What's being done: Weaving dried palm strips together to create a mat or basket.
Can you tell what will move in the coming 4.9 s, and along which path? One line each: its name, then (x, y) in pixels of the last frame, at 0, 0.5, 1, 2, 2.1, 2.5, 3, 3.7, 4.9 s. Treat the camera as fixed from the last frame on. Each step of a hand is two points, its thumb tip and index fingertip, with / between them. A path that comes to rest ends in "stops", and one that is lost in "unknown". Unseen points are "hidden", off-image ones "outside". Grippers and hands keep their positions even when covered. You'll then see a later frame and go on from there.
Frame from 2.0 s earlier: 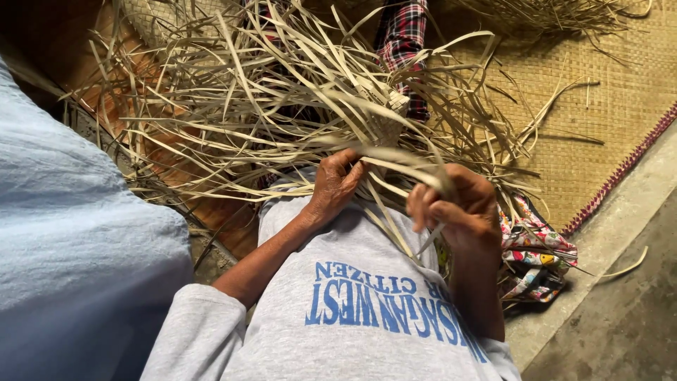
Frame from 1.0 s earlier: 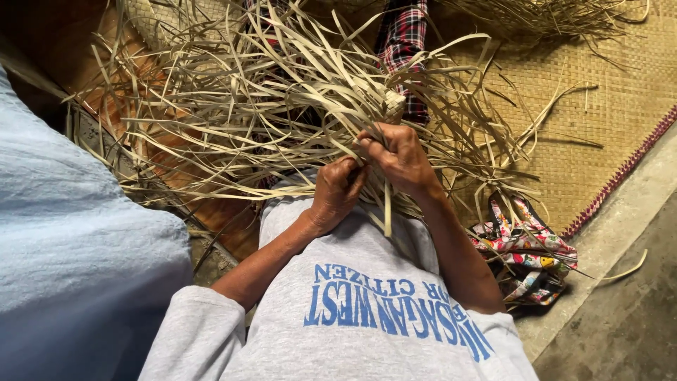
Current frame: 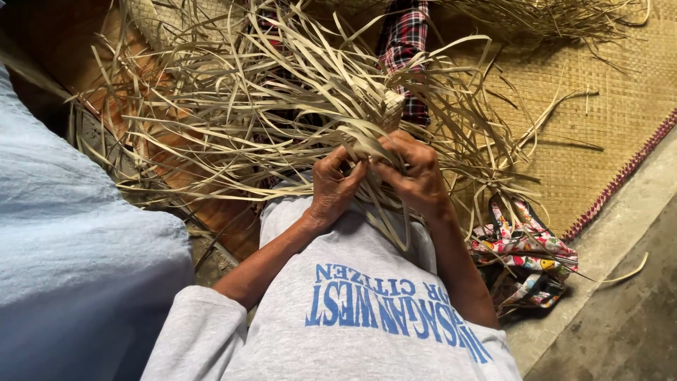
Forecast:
left hand: (371, 158)/(367, 160) (379, 159)/(370, 160) (368, 166)/(364, 159) (369, 169)/(369, 162) (369, 170)/(370, 159) (366, 169)/(368, 156) (365, 156)/(365, 150) (209, 0)/outside (377, 155)/(356, 156)
right hand: (369, 164)/(371, 162) (406, 202)/(410, 171) (460, 216)/(483, 187) (469, 207)/(486, 196) (510, 214)/(537, 210) (575, 265)/(594, 254) (368, 202)/(390, 157) (366, 199)/(390, 161) (377, 186)/(379, 164)

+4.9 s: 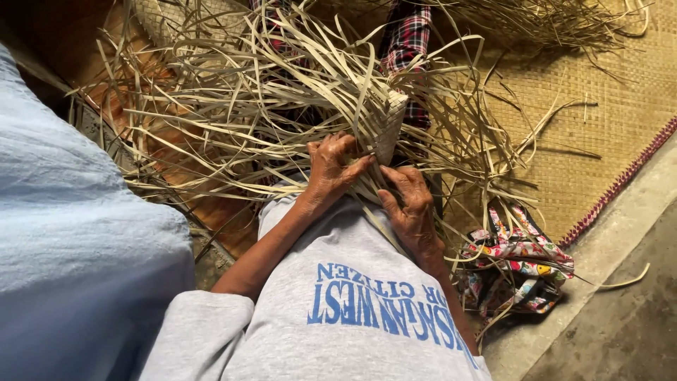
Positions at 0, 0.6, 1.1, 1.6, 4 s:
right hand: (377, 189)/(379, 167) (374, 160)/(368, 155) (431, 142)/(440, 146) outside unknown

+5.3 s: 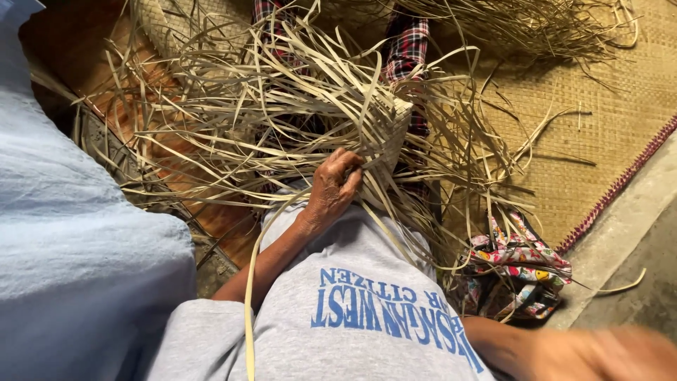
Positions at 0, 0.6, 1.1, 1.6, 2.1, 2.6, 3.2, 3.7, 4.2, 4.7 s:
left hand: (360, 168)/(363, 167) (364, 163)/(368, 166) (360, 165)/(363, 171) (367, 174)/(361, 181) (367, 176)/(359, 186) (361, 176)/(363, 179) (361, 176)/(364, 178) (363, 171)/(364, 179) (363, 171)/(364, 176) (361, 167)/(364, 168)
right hand: (564, 308)/(572, 302) (367, 187)/(386, 187) (370, 188)/(385, 204) (376, 187)/(384, 200) (394, 174)/(388, 173) (358, 163)/(358, 161) (383, 189)/(378, 197) (399, 193)/(391, 203) (376, 185)/(378, 187) (373, 188)/(377, 193)

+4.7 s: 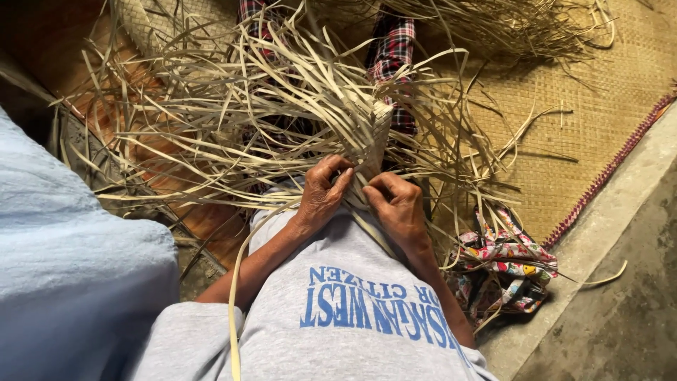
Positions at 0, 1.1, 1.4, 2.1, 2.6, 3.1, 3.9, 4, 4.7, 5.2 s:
left hand: (351, 167)/(354, 168) (355, 169)/(356, 171) (353, 170)/(356, 172) (354, 163)/(357, 170) (353, 165)/(357, 168) (358, 170)/(357, 173) (358, 161)/(357, 166) (356, 162)/(355, 167) (364, 158)/(351, 176) (363, 164)/(356, 173)
right hand: (363, 188)/(367, 193) (355, 149)/(358, 151) (340, 159)/(348, 160) (404, 191)/(406, 181) (372, 183)/(371, 191) (349, 159)/(348, 166) (363, 168)/(369, 166) (377, 173)/(381, 174) (429, 192)/(431, 176) (437, 298)/(418, 257)

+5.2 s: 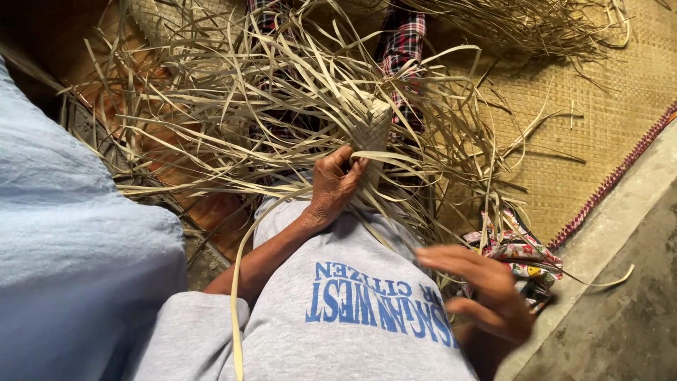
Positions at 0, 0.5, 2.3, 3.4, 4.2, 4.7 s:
left hand: (369, 161)/(362, 170) (348, 133)/(347, 141) (357, 145)/(351, 167) (365, 150)/(344, 153) (369, 156)/(352, 157) (368, 157)/(357, 152)
right hand: (441, 296)/(423, 255) (344, 211)/(377, 152) (466, 240)/(456, 238) (370, 168)/(371, 169) (365, 154)/(358, 153) (431, 131)/(436, 133)

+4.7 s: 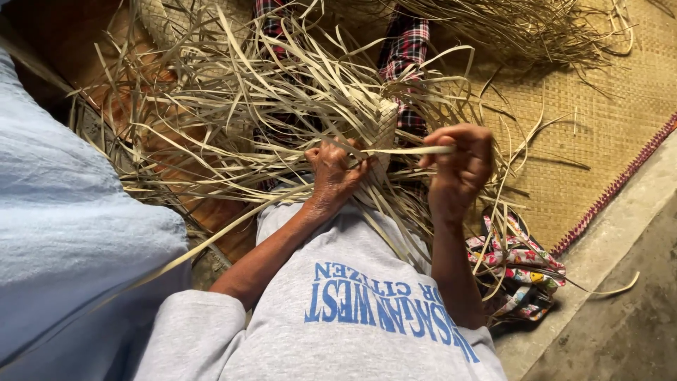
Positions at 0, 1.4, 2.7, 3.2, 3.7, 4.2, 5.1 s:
left hand: (373, 161)/(362, 156) (141, 84)/(74, 53) (374, 153)/(371, 161) (367, 153)/(360, 167) (365, 160)/(360, 172) (365, 164)/(362, 172) (363, 166)/(363, 170)
right hand: (439, 137)/(443, 139) (348, 191)/(343, 165) (370, 175)/(385, 184) (381, 171)/(385, 184) (369, 181)/(385, 189) (372, 182)/(384, 192) (386, 158)/(373, 156)

